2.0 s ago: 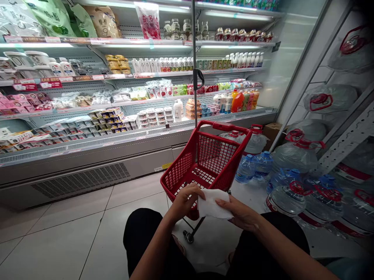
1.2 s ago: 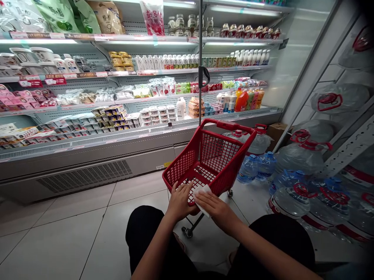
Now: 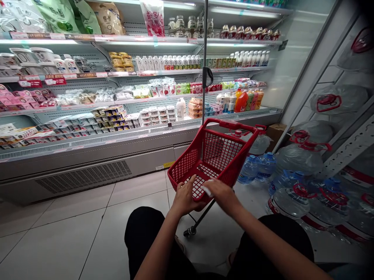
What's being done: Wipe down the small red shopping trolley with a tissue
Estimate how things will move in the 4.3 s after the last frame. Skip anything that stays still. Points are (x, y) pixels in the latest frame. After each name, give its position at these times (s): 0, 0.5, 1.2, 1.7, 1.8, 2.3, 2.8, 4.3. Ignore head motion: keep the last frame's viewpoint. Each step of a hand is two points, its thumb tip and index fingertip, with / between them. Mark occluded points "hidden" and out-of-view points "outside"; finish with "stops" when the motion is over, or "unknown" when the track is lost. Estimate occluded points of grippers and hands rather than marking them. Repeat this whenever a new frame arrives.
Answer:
small red shopping trolley: (211, 163) (210, 165) (210, 164) (209, 163) (209, 164) (211, 163) (210, 163) (202, 160)
white tissue: (207, 191) (227, 166) (245, 149) (233, 161) (235, 159) (234, 161) (223, 173) (232, 192)
left hand: (202, 204)/(196, 175) (203, 204)/(199, 176) (207, 195)/(211, 188) (210, 194)/(212, 188) (211, 195)/(213, 189) (220, 192)/(219, 185) (201, 205)/(200, 182) (225, 198)/(225, 183)
right hand: (210, 191)/(201, 187) (234, 173)/(222, 166) (254, 158)/(241, 149) (236, 173)/(230, 158) (238, 170)/(232, 155) (238, 170)/(232, 156) (233, 182)/(221, 170) (234, 205)/(228, 189)

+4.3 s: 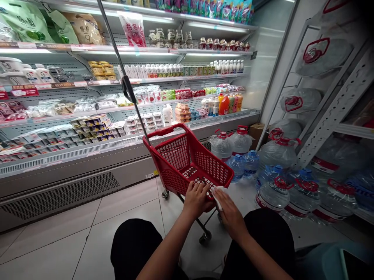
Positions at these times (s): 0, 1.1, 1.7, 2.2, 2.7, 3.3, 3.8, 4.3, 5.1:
small red shopping trolley: (188, 166) (192, 170) (197, 168) (197, 168) (198, 165) (197, 169) (192, 171) (189, 167) (196, 162)
white tissue: (218, 194) (216, 174) (219, 171) (220, 168) (195, 169) (213, 171) (238, 176) (195, 179) (230, 185)
left hand: (212, 201)/(211, 186) (188, 184)/(190, 168) (190, 181)/(192, 165) (189, 182)/(191, 168) (191, 177)/(194, 167) (182, 178)/(189, 168) (177, 181)/(181, 169) (191, 184)/(193, 171) (191, 169)/(190, 161)
right hand: (220, 207)/(213, 191) (216, 182)/(210, 169) (178, 182)/(173, 168) (218, 175)/(211, 164) (194, 182)/(190, 171) (219, 175)/(210, 172) (245, 184)/(237, 176) (199, 180)/(191, 174) (237, 190)/(228, 184)

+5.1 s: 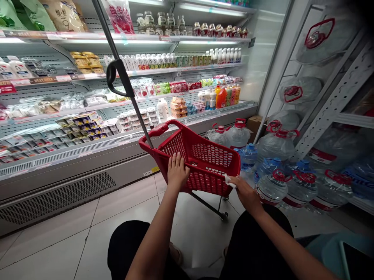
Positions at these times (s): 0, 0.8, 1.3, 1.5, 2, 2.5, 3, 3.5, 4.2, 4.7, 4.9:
small red shopping trolley: (193, 159) (199, 158) (201, 158) (201, 157) (200, 159) (199, 158) (199, 158) (198, 158) (202, 159) stops
white tissue: (229, 181) (215, 192) (229, 180) (208, 191) (209, 191) (209, 192) (221, 187) (221, 182) (221, 188) (216, 193) (207, 193)
left hand: (188, 167)/(187, 158) (207, 184)/(206, 174) (196, 180)/(198, 170) (195, 182)/(200, 172) (191, 184)/(197, 174) (199, 183)/(198, 174) (197, 182)/(199, 173) (192, 182)/(192, 171) (198, 191)/(202, 174) (204, 194)/(204, 171) (202, 191)/(204, 170)
right hand: (237, 186)/(227, 181) (224, 201)/(212, 190) (241, 187)/(228, 176) (218, 200)/(204, 191) (220, 195)/(206, 188) (215, 199)/(202, 189) (230, 196)/(214, 184) (235, 191)/(219, 179) (229, 198)/(214, 185) (220, 193)/(211, 187) (212, 193)/(203, 188)

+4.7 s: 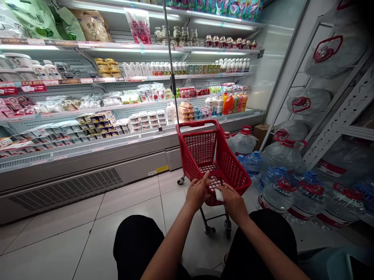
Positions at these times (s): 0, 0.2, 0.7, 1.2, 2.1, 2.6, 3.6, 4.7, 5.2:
small red shopping trolley: (210, 161) (209, 160) (207, 160) (208, 162) (206, 164) (206, 163) (201, 162) stops
white tissue: (219, 194) (211, 192) (241, 185) (218, 196) (215, 180) (220, 174) (201, 188) (206, 193) (214, 172)
left hand: (208, 194)/(209, 171) (205, 190)/(209, 171) (214, 198)/(212, 187) (202, 189)/(204, 190) (204, 199)/(200, 183) (202, 202)/(197, 183) (195, 200)/(192, 183) (199, 200)/(199, 185) (200, 201)/(198, 186)
right hand: (224, 193)/(214, 187) (216, 193)/(207, 188) (247, 192)/(236, 182) (223, 195)/(213, 191) (220, 185)/(209, 180) (225, 179)/(215, 174) (207, 193)/(197, 190) (213, 199)/(201, 193) (218, 178)/(210, 171)

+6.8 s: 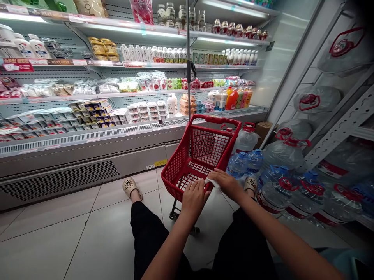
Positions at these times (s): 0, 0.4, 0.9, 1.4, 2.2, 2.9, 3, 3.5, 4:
white tissue: (211, 182) (226, 155) (201, 177) (222, 162) (201, 178) (210, 181) (213, 178) (226, 183) (214, 192)
left hand: (209, 192)/(206, 179) (194, 189)/(194, 172) (193, 183)/(195, 173) (197, 183)/(197, 169) (189, 192)/(189, 174) (211, 203)/(208, 174) (201, 204)/(203, 175) (201, 191)/(193, 180) (206, 194)/(208, 173)
right hand: (215, 181)/(207, 180) (233, 157)/(226, 150) (206, 179)/(195, 172) (230, 167)/(219, 158) (207, 184)/(194, 178) (211, 192)/(199, 185) (220, 185)/(207, 180) (230, 192)/(223, 178) (219, 207)/(208, 189)

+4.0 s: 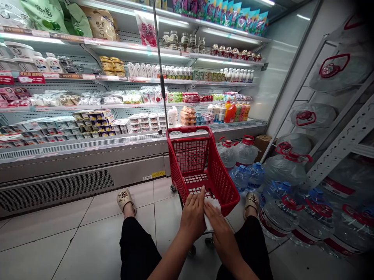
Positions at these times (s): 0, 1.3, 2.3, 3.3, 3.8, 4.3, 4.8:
small red shopping trolley: (200, 171) (200, 178) (204, 179) (205, 182) (206, 181) (207, 181) (200, 179)
white tissue: (212, 211) (214, 196) (203, 193) (223, 193) (199, 188) (197, 188) (223, 204)
left hand: (204, 212)/(205, 188) (193, 190)/(202, 180) (192, 187)/(197, 174) (183, 183)/(183, 179) (181, 182)/(185, 165) (191, 189)/(193, 173) (187, 179)/(178, 164)
right hand: (217, 228)/(205, 206) (220, 204)/(210, 189) (207, 207)/(197, 188) (225, 206)/(216, 186) (205, 201)/(196, 183) (199, 198)/(192, 179) (230, 211)/(219, 193)

